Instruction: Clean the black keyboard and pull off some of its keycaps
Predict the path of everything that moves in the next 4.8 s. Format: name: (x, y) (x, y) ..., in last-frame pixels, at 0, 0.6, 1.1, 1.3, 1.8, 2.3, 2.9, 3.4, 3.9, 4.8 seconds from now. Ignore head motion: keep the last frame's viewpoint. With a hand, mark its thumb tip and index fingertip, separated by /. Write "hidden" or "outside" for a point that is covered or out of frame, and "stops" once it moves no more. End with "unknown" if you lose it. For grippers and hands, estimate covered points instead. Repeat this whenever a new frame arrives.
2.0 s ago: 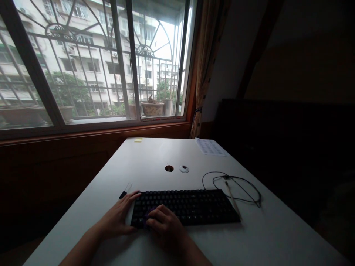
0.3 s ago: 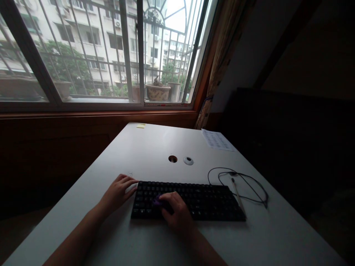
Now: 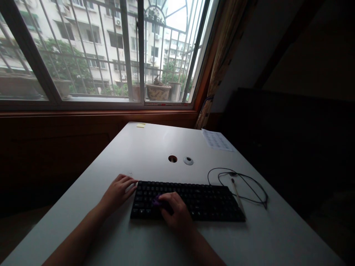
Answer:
purple cleaning gel: (157, 202) (154, 194) (151, 183) (158, 182) (173, 184) (213, 184) (150, 181) (147, 182) (167, 182) (210, 186)
right hand: (165, 208)/(159, 201) (159, 195)/(154, 189) (155, 185)/(149, 185) (164, 185)/(155, 185) (182, 186)/(172, 185) (222, 189)/(211, 185) (154, 182)/(148, 181) (149, 189)/(145, 189) (175, 187)/(165, 186) (222, 194)/(209, 188)

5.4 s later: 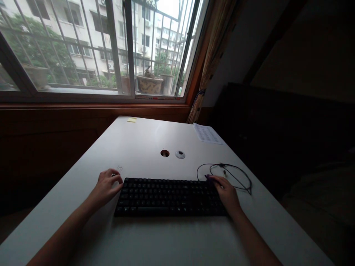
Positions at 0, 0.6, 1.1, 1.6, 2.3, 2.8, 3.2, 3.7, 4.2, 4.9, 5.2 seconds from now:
purple cleaning gel: (210, 178) (205, 174) (203, 174) (195, 174) (145, 178) (196, 176) (183, 172) (124, 179) (146, 178) (200, 177) (177, 175)
left hand: (123, 183)/(121, 186) (120, 181)/(119, 184) (120, 215)/(128, 179) (119, 213)/(125, 178) stops
right hand: (213, 181)/(209, 178) (210, 178)/(204, 174) (208, 179)/(202, 174) (197, 176)/(192, 171) (150, 182)/(145, 181) (206, 181)/(196, 178) (187, 173)/(182, 172) (130, 180)/(124, 180) (152, 180)/(145, 181) (210, 180)/(201, 179) (183, 178)/(176, 175)

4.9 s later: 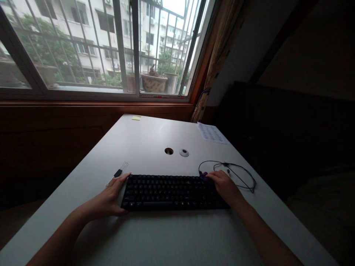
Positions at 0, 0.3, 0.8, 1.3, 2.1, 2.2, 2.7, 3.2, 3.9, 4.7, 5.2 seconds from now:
purple cleaning gel: (204, 176) (182, 172) (132, 179) (172, 181) (227, 185) (212, 182) (127, 185) (148, 187) (214, 189) (206, 182) (127, 190)
right hand: (214, 179)/(205, 177) (187, 175)/(181, 173) (137, 185)/(133, 184) (180, 186)/(170, 185) (232, 187)/(221, 182) (218, 184)/(208, 181) (135, 189)/(128, 187) (156, 190)/(147, 188) (228, 194)/(213, 188) (213, 187)/(204, 181) (134, 194)/(128, 191)

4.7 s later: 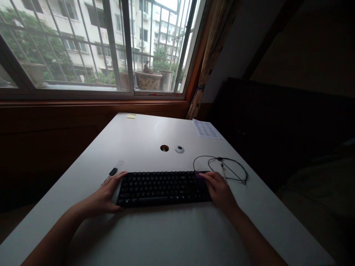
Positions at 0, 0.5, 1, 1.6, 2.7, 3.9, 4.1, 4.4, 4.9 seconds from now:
purple cleaning gel: (200, 176) (123, 188) (130, 191) (179, 189) (215, 186) (214, 186) (210, 186) (208, 185) (216, 182)
right hand: (206, 180)/(198, 175) (129, 191)/(124, 189) (133, 193)/(131, 193) (189, 192)/(178, 191) (227, 191)/(213, 187) (220, 187)/(211, 184) (217, 187)/(208, 184) (214, 186)/(205, 184) (219, 182)/(213, 180)

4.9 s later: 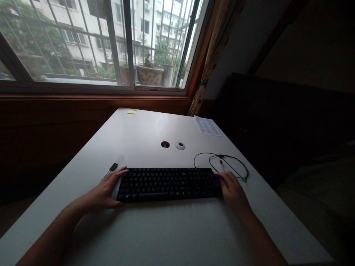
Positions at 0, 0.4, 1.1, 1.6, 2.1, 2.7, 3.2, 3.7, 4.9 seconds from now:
purple cleaning gel: (217, 180) (219, 179) (217, 183) (215, 182) (214, 183) (212, 182) (155, 185) (133, 188) (206, 192)
right hand: (220, 179)/(214, 177) (224, 178)/(220, 176) (222, 180)/(219, 178) (221, 179)/(217, 177) (219, 179)/(215, 178) (214, 178)/(211, 176) (155, 189)/(153, 184) (133, 193)/(133, 193) (209, 188)/(205, 187)

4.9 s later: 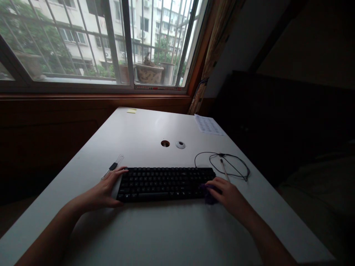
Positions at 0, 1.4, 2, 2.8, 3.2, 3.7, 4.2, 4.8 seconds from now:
purple cleaning gel: (206, 191) (235, 193) (141, 192) (181, 195) (230, 200) (214, 194) (233, 198) (224, 193)
right hand: (210, 187)/(205, 187) (236, 189)/(232, 187) (141, 197)/(140, 194) (184, 197)/(181, 199) (232, 197)/(227, 197) (219, 193)/(213, 190) (234, 193)/(230, 192) (225, 191)/(221, 190)

